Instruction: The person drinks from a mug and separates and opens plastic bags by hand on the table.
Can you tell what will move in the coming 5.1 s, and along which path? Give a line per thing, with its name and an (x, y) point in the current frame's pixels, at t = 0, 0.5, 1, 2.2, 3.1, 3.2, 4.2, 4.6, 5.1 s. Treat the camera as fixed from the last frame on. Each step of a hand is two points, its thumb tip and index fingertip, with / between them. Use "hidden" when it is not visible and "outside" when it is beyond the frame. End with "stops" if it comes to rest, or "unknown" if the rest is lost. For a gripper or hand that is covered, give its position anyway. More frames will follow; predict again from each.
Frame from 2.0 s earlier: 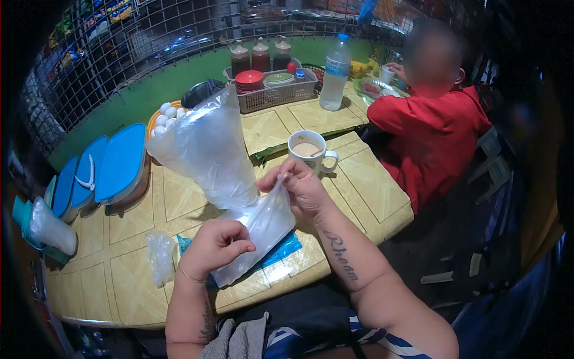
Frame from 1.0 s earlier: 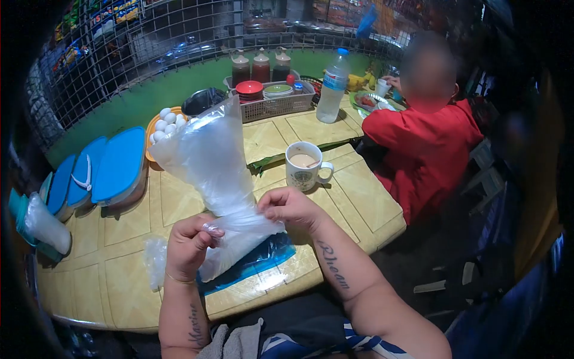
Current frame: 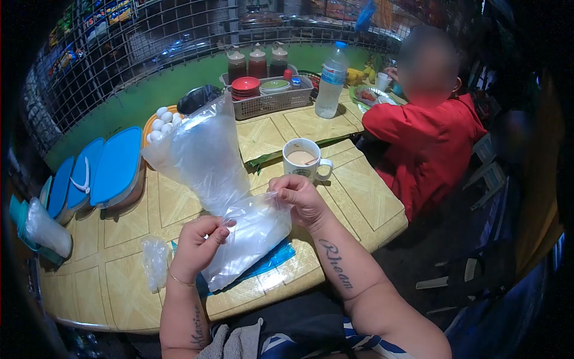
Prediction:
clear plastic bag: (248, 235) (251, 240) (217, 237) (210, 162) (202, 160) (202, 162) (201, 156) stops
left hand: (227, 231)/(231, 227) (236, 240)/(237, 232) (173, 227)/(192, 227) (195, 190)/(202, 183) (180, 188)/(183, 159) (201, 186)/(189, 162) (228, 249)/(219, 240) (225, 245)/(212, 236) (224, 249)/(211, 231)
right hand: (278, 193)/(275, 196) (276, 198)/(272, 199) (279, 187)/(261, 172) (249, 185)/(247, 175) (225, 186)/(228, 150) (227, 193)/(226, 167) (249, 246)/(240, 232) (242, 235)/(238, 228) (237, 242)/(240, 228)

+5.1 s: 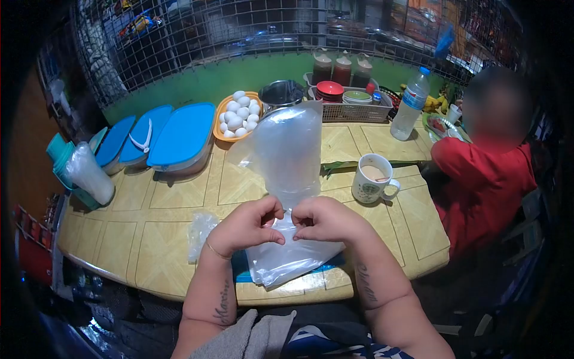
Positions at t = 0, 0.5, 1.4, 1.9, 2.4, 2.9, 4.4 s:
clear plastic bag: (287, 251) (296, 247) (294, 235) (302, 232) (303, 172) (286, 156) (283, 147)
left hand: (285, 242)/(276, 222) (283, 232)/(281, 225) (268, 224)/(264, 223) (250, 211)/(259, 200) (254, 167)/(272, 120) (254, 160)/(263, 143) (253, 176)/(243, 158)
right hand: (298, 238)/(305, 226) (313, 229)/(315, 218) (307, 213)/(316, 210) (369, 184)/(350, 172) (373, 103)/(358, 72) (340, 144)/(326, 133) (312, 177)/(324, 160)

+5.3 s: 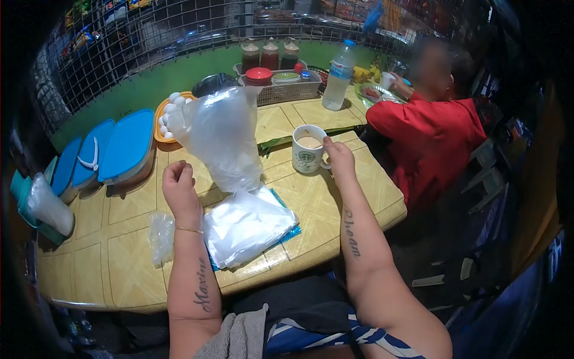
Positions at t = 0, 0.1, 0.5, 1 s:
white mug with green logo: (309, 149) (307, 149) (306, 149) (308, 166)
left hand: (187, 167)/(184, 163) (187, 168)/(185, 164) (190, 170)/(189, 165) (195, 169)/(196, 165)
right hand: (325, 139)/(326, 154) (320, 139)/(324, 158) (319, 139)/(320, 155) (324, 153)/(322, 162)

